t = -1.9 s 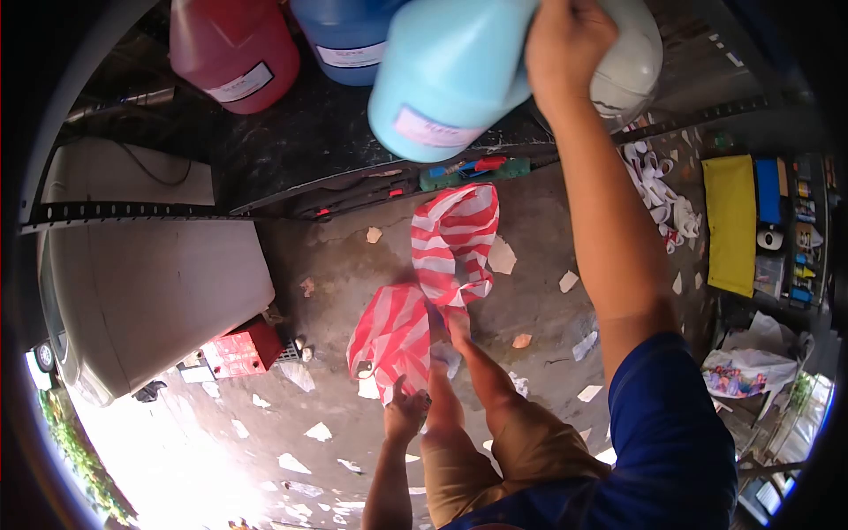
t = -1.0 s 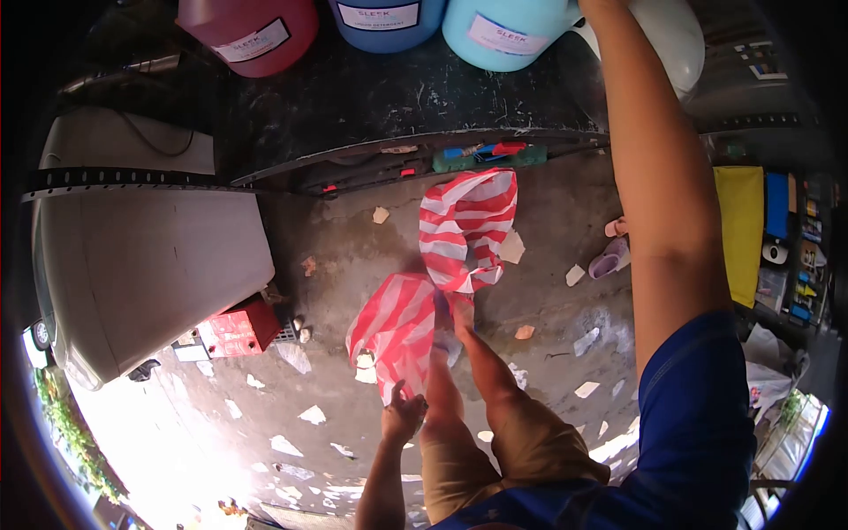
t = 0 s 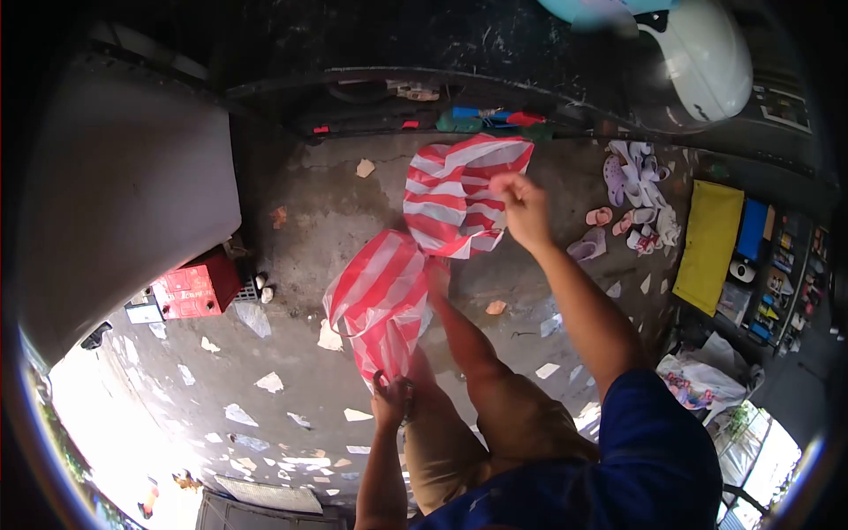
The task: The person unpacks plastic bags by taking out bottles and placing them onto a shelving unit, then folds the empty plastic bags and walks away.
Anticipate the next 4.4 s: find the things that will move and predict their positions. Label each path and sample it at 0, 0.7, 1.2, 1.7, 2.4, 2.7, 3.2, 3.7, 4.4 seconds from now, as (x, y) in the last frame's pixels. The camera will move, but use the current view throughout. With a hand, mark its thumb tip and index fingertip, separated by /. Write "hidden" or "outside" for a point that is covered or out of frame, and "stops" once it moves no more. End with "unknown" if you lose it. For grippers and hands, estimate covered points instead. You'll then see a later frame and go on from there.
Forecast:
dark green jug: hidden hidden (458, 221) (461, 237) (467, 269) (506, 288) (668, 199) outside outside
red and white striped plastic bag: (380, 302) (378, 297) (374, 307) (377, 313) (384, 298) (397, 285) (384, 273) (369, 288) (381, 278)
red and white striped plastic bag: (460, 195) (458, 211) (461, 206) (460, 201) (477, 227) stops
left hand: (401, 378)/(384, 372) (393, 377)/(377, 364) (390, 384)/(374, 372) (401, 391)/(398, 384) (473, 322)/(442, 283) (470, 332)/(444, 304) (454, 327)/(430, 297) (422, 353)/(395, 332) (414, 357)/(398, 332)
right hand: (503, 190)/(493, 182) (441, 240)/(446, 243) (444, 235)/(459, 219) (452, 240)/(453, 237) (458, 301)/(476, 285) (504, 326)/(514, 299) (784, 301)/(756, 158) unknown

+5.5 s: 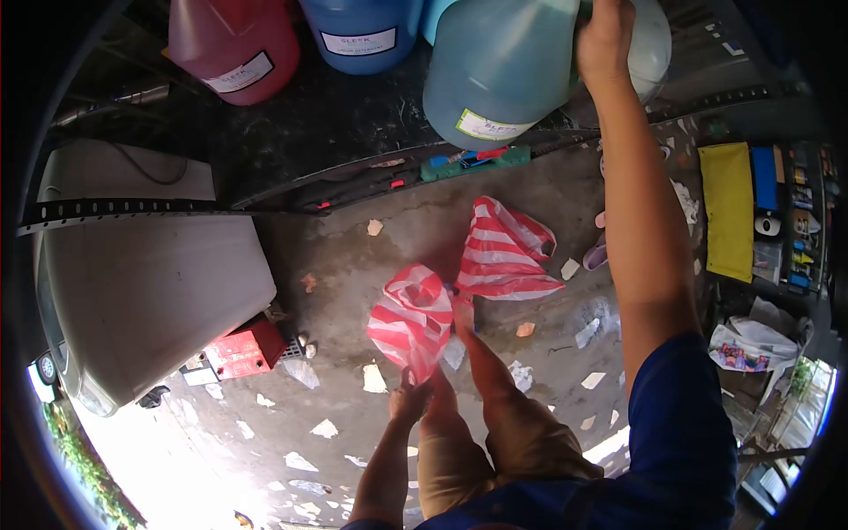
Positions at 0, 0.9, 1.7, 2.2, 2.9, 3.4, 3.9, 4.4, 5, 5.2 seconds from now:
light blue jug: (435, 19) (482, 14) (374, 70) (330, 79) (367, 63) stops
dark green jug: (501, 73) (214, 118) stops
red and white striped plastic bag: (412, 318) (406, 242) (387, 193) (366, 209) (396, 219) (431, 198) (432, 177) (443, 175) stops
brown cardboard egg tray: hidden hidden hidden hidden hidden hidden hidden hidden outside (527, 8)
small green printed packet: hidden (321, 236) (290, 180) (256, 205) (339, 235) (367, 183) (376, 181) (386, 175) (391, 180) (388, 189)
left hand: (431, 384)/(411, 368) (338, 212)/(259, 210) (315, 151)/(228, 179) (272, 168)/(215, 174) (366, 201)/(287, 194) (402, 164)/(325, 157) (412, 161)/(325, 154) (419, 148)/(324, 150) (422, 151)/(339, 150) (422, 157)/(349, 157)
right hand: outside outside outside outside (408, 175)/(469, 90) (459, 8)/(465, 1) outside outside outside (519, 20)/(537, 13)

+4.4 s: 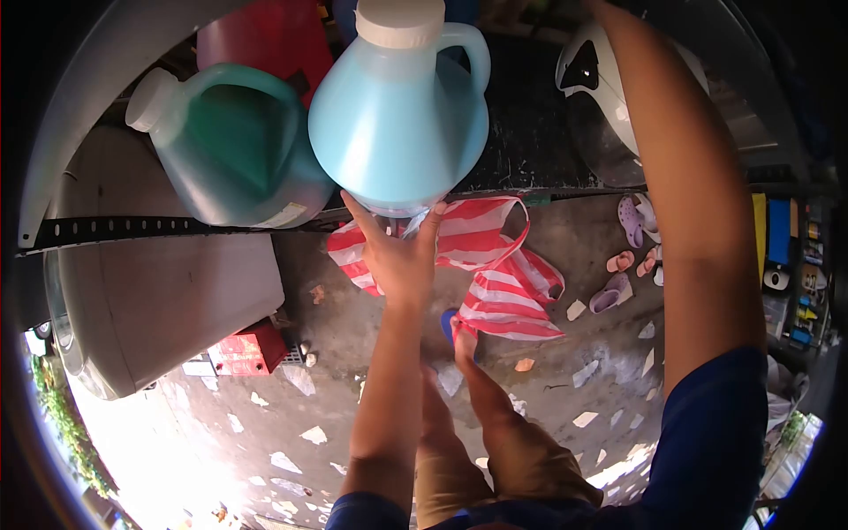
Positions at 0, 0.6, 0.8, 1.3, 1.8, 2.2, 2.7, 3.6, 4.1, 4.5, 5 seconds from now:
red and white striped plastic bag: (464, 232) (467, 236) (463, 236) (463, 241) (432, 258) (509, 286) (513, 322) (399, 277) (381, 288) (350, 310) (365, 318)
brown cardboard egg tray: hidden (520, 37) (575, 81) (607, 205) (575, 258) (555, 361) (542, 352) (651, 157) (586, 40) outside outside
small green printed packet: (408, 224) (412, 231) (408, 239) (418, 206) (430, 272) (440, 322) (450, 375) (407, 361) (390, 366) stops
left hand: (443, 202)/(348, 189) (446, 206)/(363, 193) (446, 212)/(373, 200) (449, 184)/(354, 174) (456, 312)/(392, 250) (463, 354)/(433, 274) (446, 341)/(456, 330) (403, 326)/(355, 278) (382, 333)/(341, 295) (386, 339)/(349, 301) (385, 344)/(355, 309)
right hand: outside outside (564, 94)/(584, 88) (619, 308)/(657, 290) (612, 376)/(640, 348) (640, 393)/(641, 380) (624, 378)/(655, 322) (733, 161)/(758, 146) (604, 8)/(618, 19) outside outside

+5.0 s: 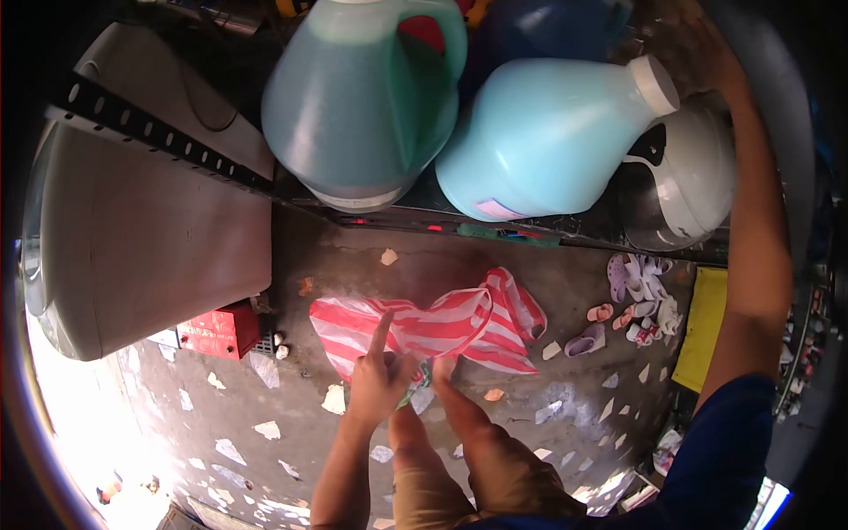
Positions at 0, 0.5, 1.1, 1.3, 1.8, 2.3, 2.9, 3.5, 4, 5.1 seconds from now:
red and white striped plastic bag: (398, 327) (416, 333) (425, 330) (425, 332) (433, 336) (438, 349) (379, 360) (388, 369) (355, 394) (347, 378)
brown cardboard egg tray: (673, 46) (676, 54) (670, 51) (682, 55) (645, 247) (557, 357) (505, 360) (538, 237) (415, 215) (410, 198)
small green printed packet: (416, 380) (435, 381) (431, 397) (429, 399) (452, 399) (416, 408) (395, 443) (400, 455) (379, 481) (348, 469)
left hand: (416, 358)/(386, 315) (436, 356)/(410, 319) (433, 374)/(411, 338) (430, 376)/(409, 341) (454, 375)/(437, 337) (399, 383)/(387, 355) (397, 429)/(393, 401) (404, 436)/(395, 422) (382, 470)/(383, 463) (326, 453)/(333, 445)
right hand: (688, 28)/(700, 18) (678, 29)/(697, 20) (669, 17)/(697, 13) (689, 36)/(718, 31) (696, 291)/(721, 267) (562, 425)/(574, 411) (543, 404)/(558, 384) (535, 227)/(527, 226) (398, 207)/(393, 202) (474, 355)/(476, 344)

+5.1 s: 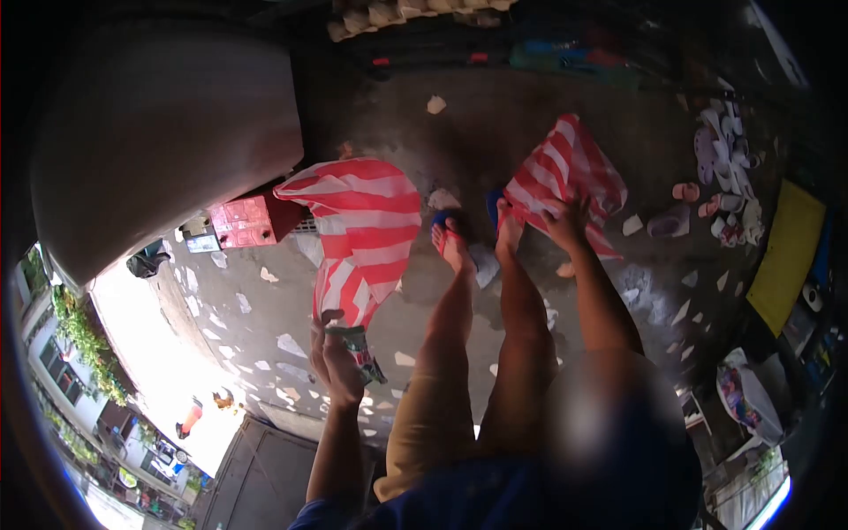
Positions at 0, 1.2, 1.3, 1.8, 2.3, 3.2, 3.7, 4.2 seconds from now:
red and white striped plastic bag: (360, 232) outside outside outside outside outside (612, 522) outside
red and white striped plastic bag: (567, 179) outside outside outside outside outside outside outside
small green printed packet: (359, 355) outside outside outside outside outside (602, 507) hidden
left hand: (329, 334)/(344, 323) outside outside outside outside outside (605, 510)/(605, 505) outside/(661, 525)
right hand: (542, 212)/(544, 199) (247, 437)/(238, 423) (268, 421)/(258, 404) (538, 448)/(539, 429) (571, 506)/(577, 493) outside outside outside

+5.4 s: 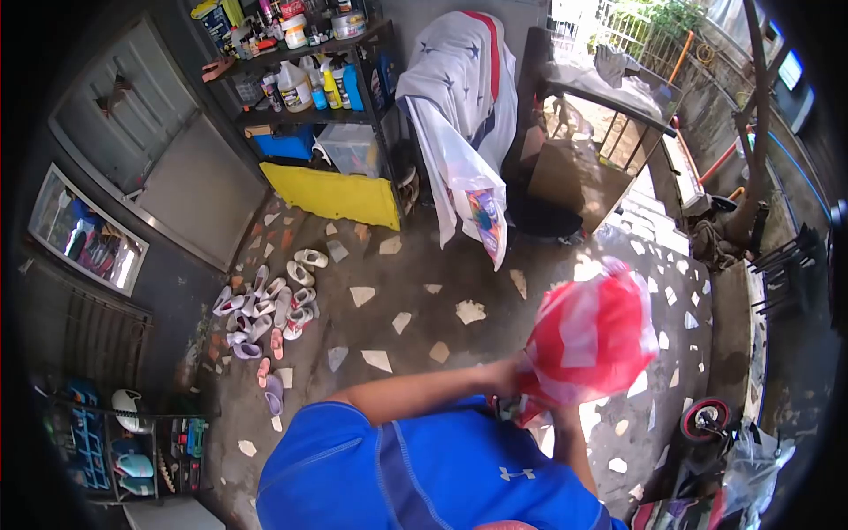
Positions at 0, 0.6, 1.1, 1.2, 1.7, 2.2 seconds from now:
red and white striped plastic bag: (587, 338) (563, 332) (505, 295) (463, 257) (383, 226) (431, 191)
red and white striped plastic bag: (587, 338) (563, 332) (505, 295) (469, 253) (383, 226) (431, 191)
small green printed packet: hidden hidden (457, 327) (430, 293) (364, 246) (374, 313)
left hand: (538, 392)/(551, 361) (523, 348)/(566, 301) (470, 302)/(473, 306) (432, 266)/(448, 265) (359, 220)/(378, 220) (363, 305)/(370, 317)
right hand: (541, 388)/(554, 361) (572, 345)/(556, 326) (522, 314)/(513, 295) (477, 258)/(481, 234) (386, 219)/(390, 217) (426, 169)/(429, 173)

